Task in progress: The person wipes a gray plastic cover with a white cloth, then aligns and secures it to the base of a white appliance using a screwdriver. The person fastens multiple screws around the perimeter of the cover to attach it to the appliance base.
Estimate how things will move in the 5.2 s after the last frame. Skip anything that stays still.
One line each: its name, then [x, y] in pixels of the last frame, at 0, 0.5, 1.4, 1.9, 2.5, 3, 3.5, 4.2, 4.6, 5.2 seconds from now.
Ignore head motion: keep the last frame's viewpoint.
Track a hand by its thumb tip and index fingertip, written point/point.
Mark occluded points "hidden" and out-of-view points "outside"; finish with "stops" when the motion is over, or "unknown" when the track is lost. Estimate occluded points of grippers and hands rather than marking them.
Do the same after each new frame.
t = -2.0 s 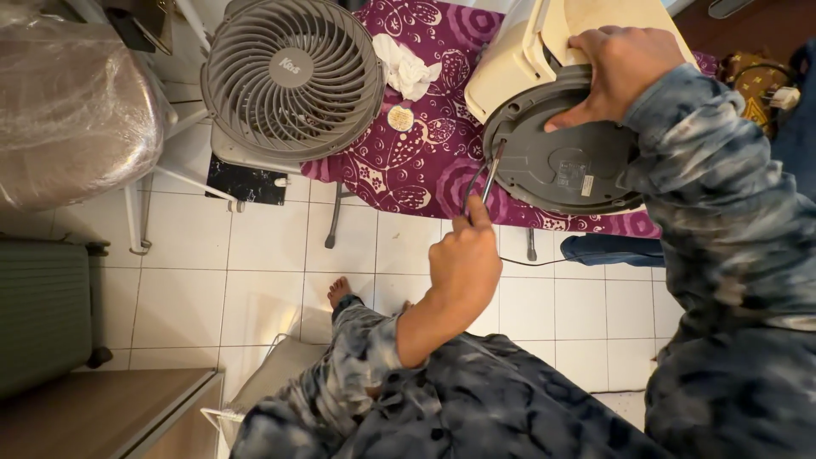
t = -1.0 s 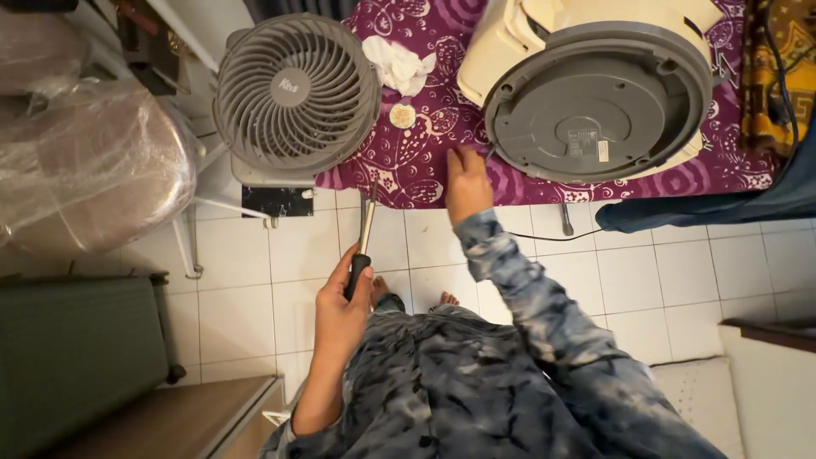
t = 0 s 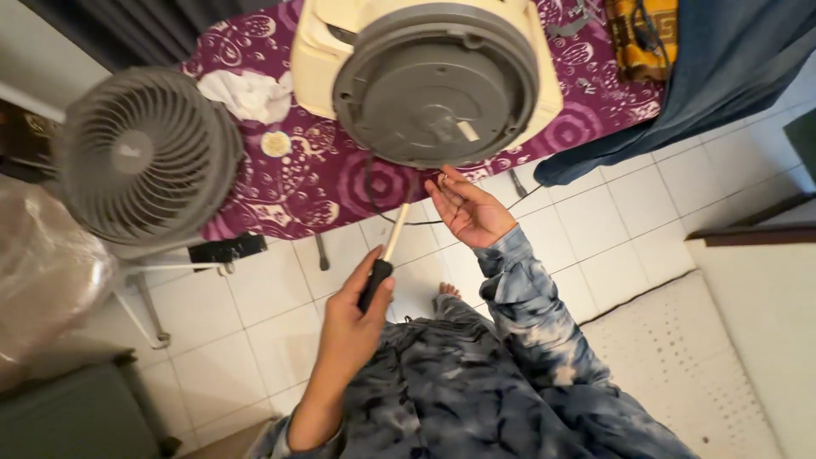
black-handled screwdriver: [388, 252] [483, 248] [487, 219] [482, 214] [482, 211] [499, 216] [496, 208] [498, 212] [511, 207] [509, 213]
small metal screw: [441, 180] [494, 168] [495, 135] [495, 136] [497, 140] hidden hidden hidden hidden hidden
left hand: [392, 282]/[380, 248] [489, 277]/[472, 247] [492, 247]/[474, 219] [487, 241]/[469, 212] [496, 238]/[477, 213] [503, 256]/[493, 215] [511, 255]/[500, 228] [515, 259]/[510, 240] [533, 261]/[511, 223] [546, 270]/[513, 224]
right hand: [451, 184]/[442, 167] [506, 177]/[498, 165] [505, 143]/[497, 138] [504, 141]/[498, 138] [507, 146]/[498, 145] [505, 152]/[494, 151] [513, 151]/[501, 151] [513, 159]/[493, 151] [513, 163]/[496, 156] [508, 167]/[491, 161]

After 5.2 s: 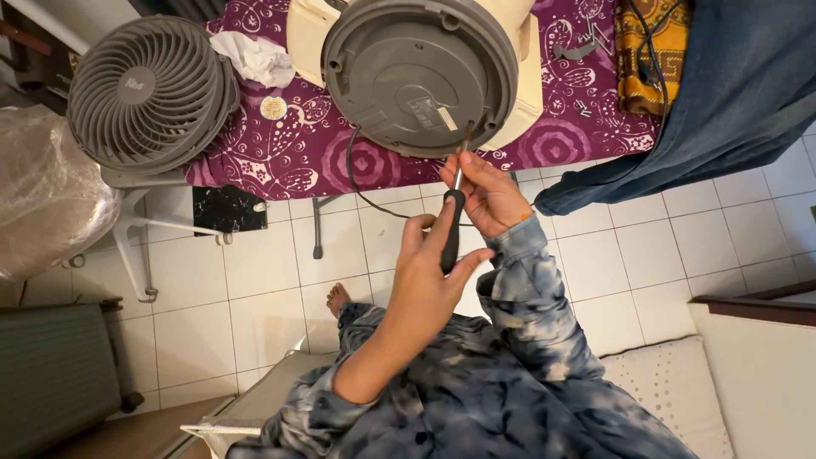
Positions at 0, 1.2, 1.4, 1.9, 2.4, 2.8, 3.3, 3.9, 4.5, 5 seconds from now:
black-handled screwdriver: [455, 195] [452, 189] [459, 193] [449, 191] [465, 191] [468, 188] [460, 193] [452, 194] [473, 186] [454, 193]
left hand: [468, 243]/[444, 195] [456, 239]/[443, 192] [466, 242]/[447, 195] [446, 220]/[458, 218] [462, 204]/[475, 212] [466, 217]/[447, 182] [458, 213]/[460, 194] [451, 205]/[461, 214] [474, 210]/[455, 175] [457, 199]/[463, 206]
right hand: [468, 157]/[456, 151] [465, 157]/[457, 154] [475, 160]/[462, 156] [497, 130]/[518, 113] [466, 89]/[504, 6] [465, 91]/[502, 10] [471, 115]/outside [468, 99]/[499, 7] [466, 85]/[502, 8] [464, 93]/[500, 8]

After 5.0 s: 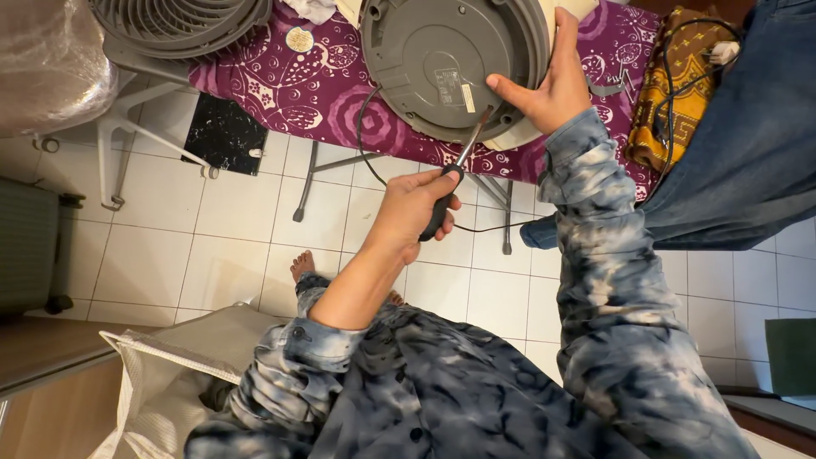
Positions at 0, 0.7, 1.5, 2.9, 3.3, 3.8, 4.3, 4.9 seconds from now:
black-handled screwdriver: [454, 170] [455, 172] [457, 175] [450, 168] [450, 158] [459, 162] [476, 159] [464, 163]
left hand: [455, 175]/[458, 186] [456, 194]/[445, 152] [458, 196]/[445, 190] [442, 209]/[439, 182] [435, 171]/[449, 188] [464, 189]/[462, 184] [476, 195]/[472, 152] [452, 160]/[468, 164]
right hand: [492, 83]/[549, 13] [493, 83]/[548, 15] [495, 84]/[545, 15] [491, 88]/[522, 25] [494, 90]/[533, 15] [492, 91]/[527, 18] [494, 90]/[537, 13] [496, 92]/[547, 10]

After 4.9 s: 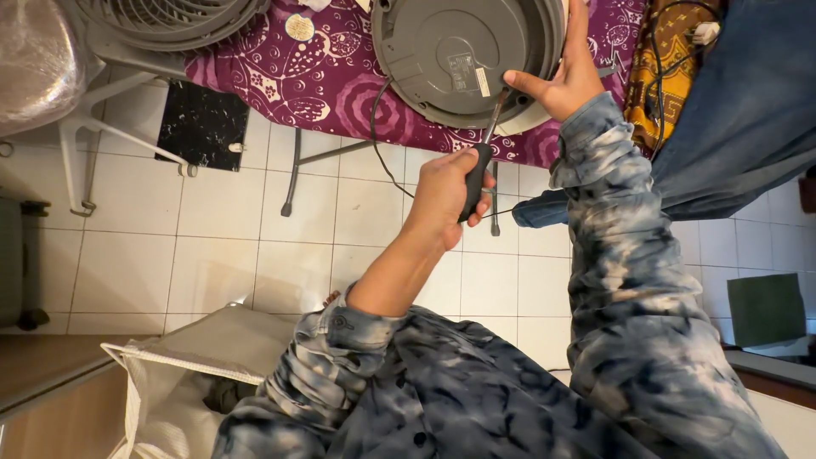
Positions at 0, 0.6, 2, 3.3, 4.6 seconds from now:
black-handled screwdriver: [483, 150] [481, 150] [479, 145] [430, 78] [433, 46]
left hand: [472, 148]/[487, 151] [477, 177]/[486, 135] [488, 145]/[482, 178] [429, 93]/[441, 91] [434, 61]/[430, 79]
right hand: [507, 78]/outside [509, 72]/outside [504, 71]/[556, 3] [492, 5]/outside [490, 9]/outside

